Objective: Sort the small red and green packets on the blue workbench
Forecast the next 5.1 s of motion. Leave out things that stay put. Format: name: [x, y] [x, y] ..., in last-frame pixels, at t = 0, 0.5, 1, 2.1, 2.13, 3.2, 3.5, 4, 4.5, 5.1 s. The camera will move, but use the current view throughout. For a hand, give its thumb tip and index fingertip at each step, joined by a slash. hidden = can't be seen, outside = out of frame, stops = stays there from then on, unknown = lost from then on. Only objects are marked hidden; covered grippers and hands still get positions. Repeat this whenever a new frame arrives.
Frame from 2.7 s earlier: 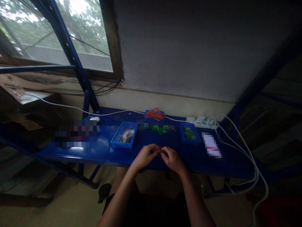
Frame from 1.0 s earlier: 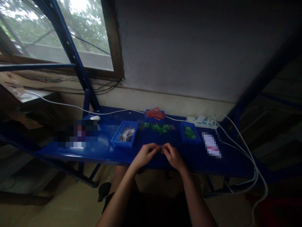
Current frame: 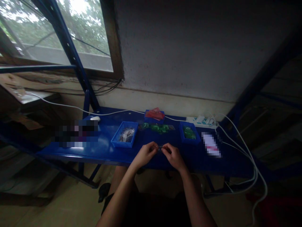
left hand: [157, 148]/[158, 150] [159, 149]/[159, 151] [160, 149]/[159, 152] [159, 147]/[158, 151] [159, 147]/[158, 151] [159, 148]/[162, 147] [155, 144]/[159, 138] [158, 146]/[157, 150] stops
right hand: [162, 148]/[162, 150] [163, 150]/[165, 154] [162, 149]/[163, 154] [164, 148]/[162, 148] [164, 148]/[162, 148] [166, 145]/[163, 148] [168, 145]/[164, 146] [164, 149]/[160, 148] stops

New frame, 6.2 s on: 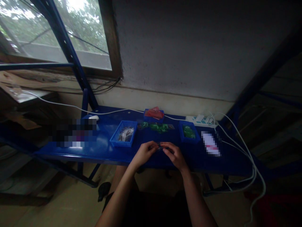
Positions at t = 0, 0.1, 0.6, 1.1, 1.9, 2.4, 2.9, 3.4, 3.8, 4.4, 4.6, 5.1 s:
small clear plastic packet: [159, 148] [159, 148] [159, 146] [148, 137] hidden hidden hidden hidden hidden hidden hidden hidden
small green packet: hidden hidden hidden hidden hidden [160, 128] [162, 139] [161, 145] [162, 147] stops
left hand: [158, 146]/[158, 149] [158, 146]/[158, 149] [158, 146]/[158, 149] [147, 139]/[145, 139] [155, 148]/[157, 145] [155, 148]/[157, 145] [156, 145]/[156, 140] [157, 148]/[157, 150] [157, 150]/[156, 153] stops
right hand: [163, 149]/[159, 146] [164, 148]/[160, 146] [165, 146]/[162, 145] [166, 145]/[162, 144] [164, 144]/[160, 144] [157, 130]/[155, 129] [168, 139]/[166, 140] [163, 147]/[163, 146] [162, 151]/[162, 151] stops

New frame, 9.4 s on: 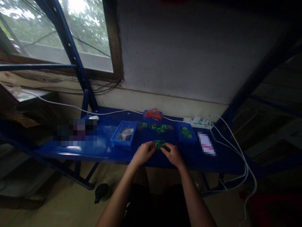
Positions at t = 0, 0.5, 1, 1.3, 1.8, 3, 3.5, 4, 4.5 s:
left hand: [156, 147]/[154, 151] [155, 147]/[154, 151] [155, 147]/[154, 151] [156, 147]/[153, 151] [156, 147]/[153, 151] [156, 147]/[154, 151] [155, 145]/[155, 143] [156, 145]/[153, 150] [157, 147]/[156, 149]

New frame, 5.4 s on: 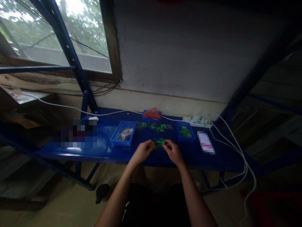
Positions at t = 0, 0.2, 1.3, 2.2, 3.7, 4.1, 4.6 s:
right hand: [163, 144]/[162, 144] [165, 143]/[163, 142] [178, 139]/[189, 131] [178, 142]/[188, 131] [200, 142]/[196, 135] [194, 143]/[194, 138] [187, 136]/[187, 133]

